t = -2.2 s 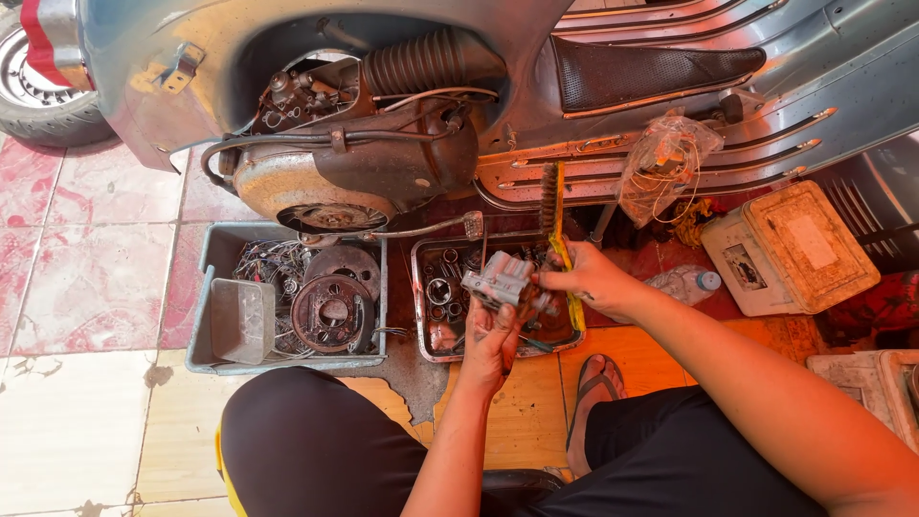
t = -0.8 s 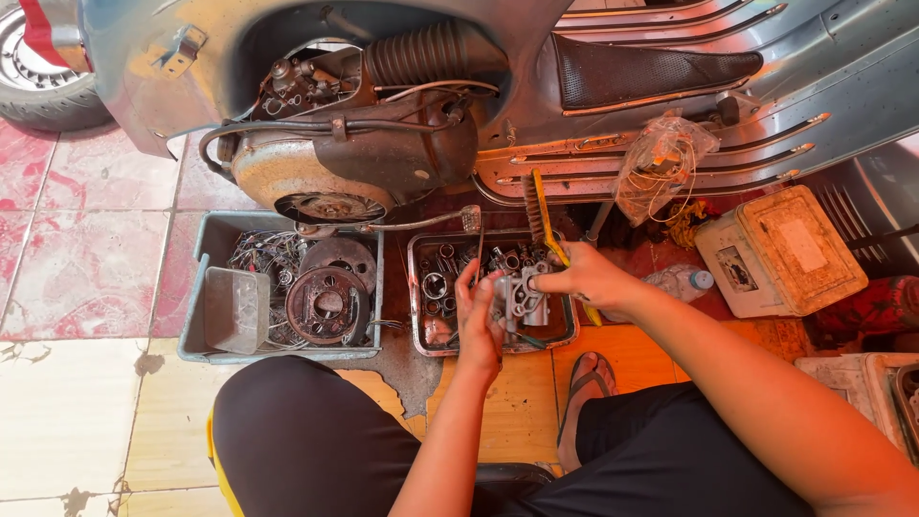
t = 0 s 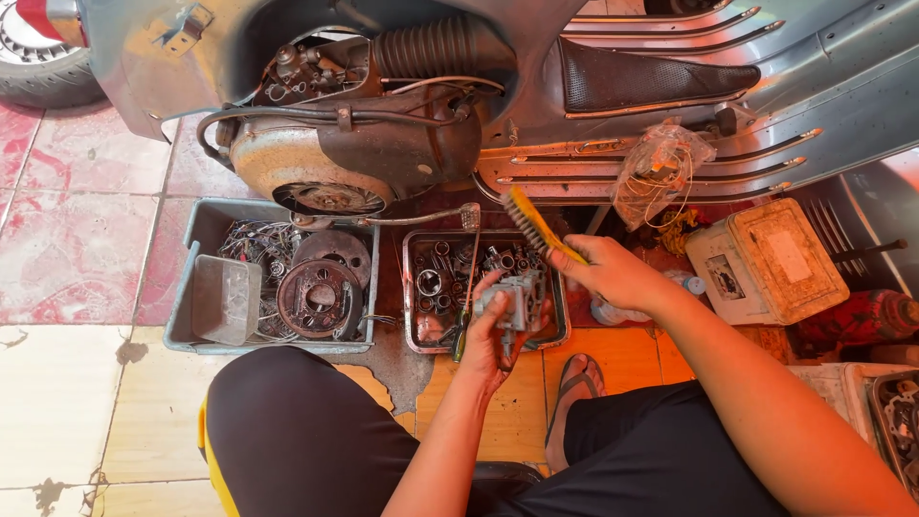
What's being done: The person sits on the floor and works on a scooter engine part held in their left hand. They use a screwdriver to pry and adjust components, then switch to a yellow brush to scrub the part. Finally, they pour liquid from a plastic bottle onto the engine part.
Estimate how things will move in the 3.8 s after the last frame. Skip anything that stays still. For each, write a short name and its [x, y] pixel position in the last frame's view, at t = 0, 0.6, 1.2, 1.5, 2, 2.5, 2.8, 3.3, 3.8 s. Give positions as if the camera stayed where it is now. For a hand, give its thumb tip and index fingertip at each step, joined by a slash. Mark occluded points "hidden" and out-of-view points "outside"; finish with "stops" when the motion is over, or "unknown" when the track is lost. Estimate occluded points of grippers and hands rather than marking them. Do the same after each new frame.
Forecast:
grey metal carburetor: [514, 303] [495, 306] [487, 309] [484, 314] [482, 315] [480, 313] [483, 313] [483, 317] [466, 316]
yellow-handled wire brush: [553, 243] [539, 307] [563, 288] [563, 289] [571, 281] [560, 266] [578, 260] [560, 293] [585, 288]
left hand: [501, 289]/[499, 275] [462, 301]/[480, 293] [452, 298]/[475, 289] [455, 301]/[480, 292] [445, 306]/[469, 300] [440, 301]/[467, 293] [453, 303]/[476, 289] [442, 314]/[461, 303] [437, 308]/[455, 296]
right hand: [541, 265]/[570, 268] [522, 306]/[553, 314] [536, 296]/[566, 293] [541, 294]/[572, 296] [545, 294]/[591, 293] [535, 281]/[578, 285] [560, 269]/[588, 271] [528, 306]/[557, 303] [589, 314]/[596, 315]

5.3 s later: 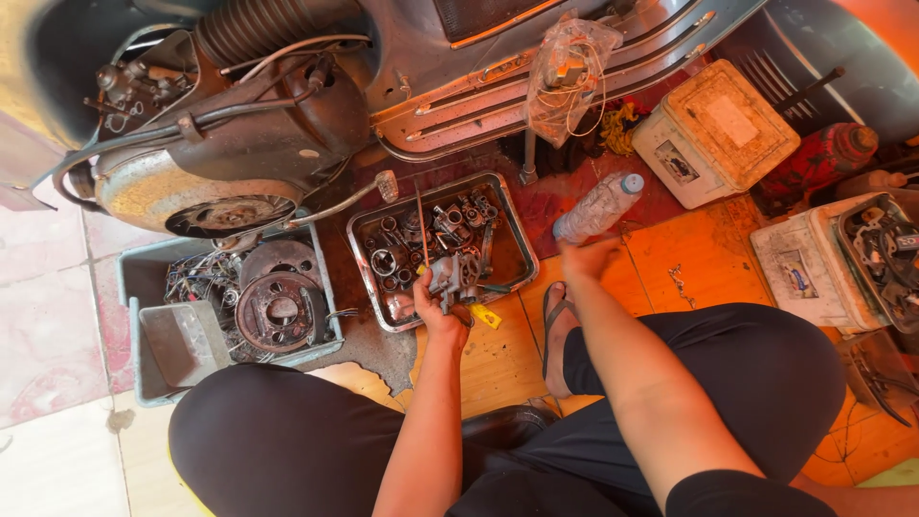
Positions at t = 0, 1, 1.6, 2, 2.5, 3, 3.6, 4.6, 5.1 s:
grey metal carburetor: [454, 277] [424, 276] [392, 286] [405, 285] [408, 282] [415, 274] [425, 273] stops
plastic bottle with blue cap: [596, 210] [530, 107] [513, 126] [581, 140] [520, 211] [512, 252] [582, 217] [597, 216] [551, 217]
left hand: [431, 271]/[433, 267] [390, 277]/[402, 270] [359, 292]/[368, 278] [368, 288]/[386, 278] [371, 284]/[386, 277] [380, 280]/[396, 271] [392, 276]/[403, 273] stops
right hand: [554, 241]/[610, 238] [545, 52]/outside [575, 7]/outside [632, 21]/[649, 13] [511, 182]/[493, 139] [462, 271]/[430, 249] [483, 250]/[474, 236] [483, 257]/[466, 243] [473, 246]/[446, 231]

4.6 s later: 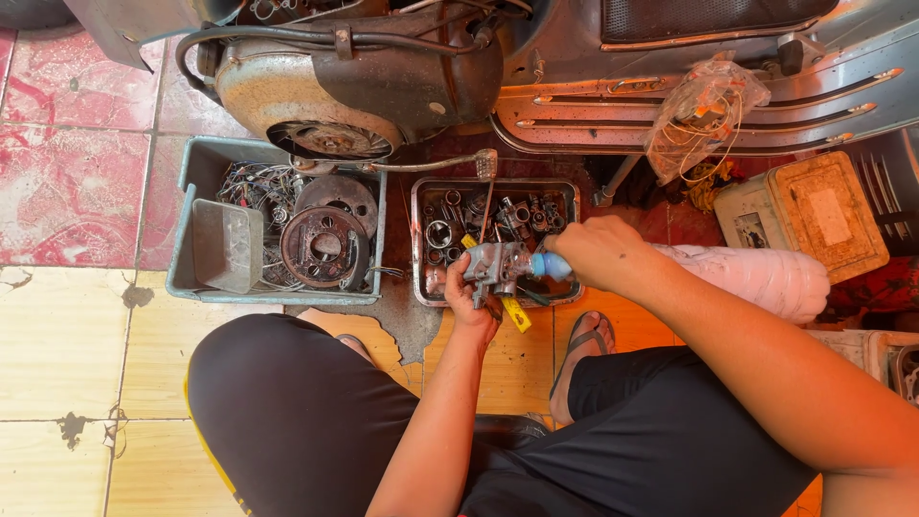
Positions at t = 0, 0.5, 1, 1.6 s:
plastic bottle with blue cap: [704, 276] [660, 261] [637, 260] [649, 278]
right hand: [571, 275]/[556, 253] [572, 262]/[546, 236] [635, 252]/[650, 207] [658, 282]/[676, 246]

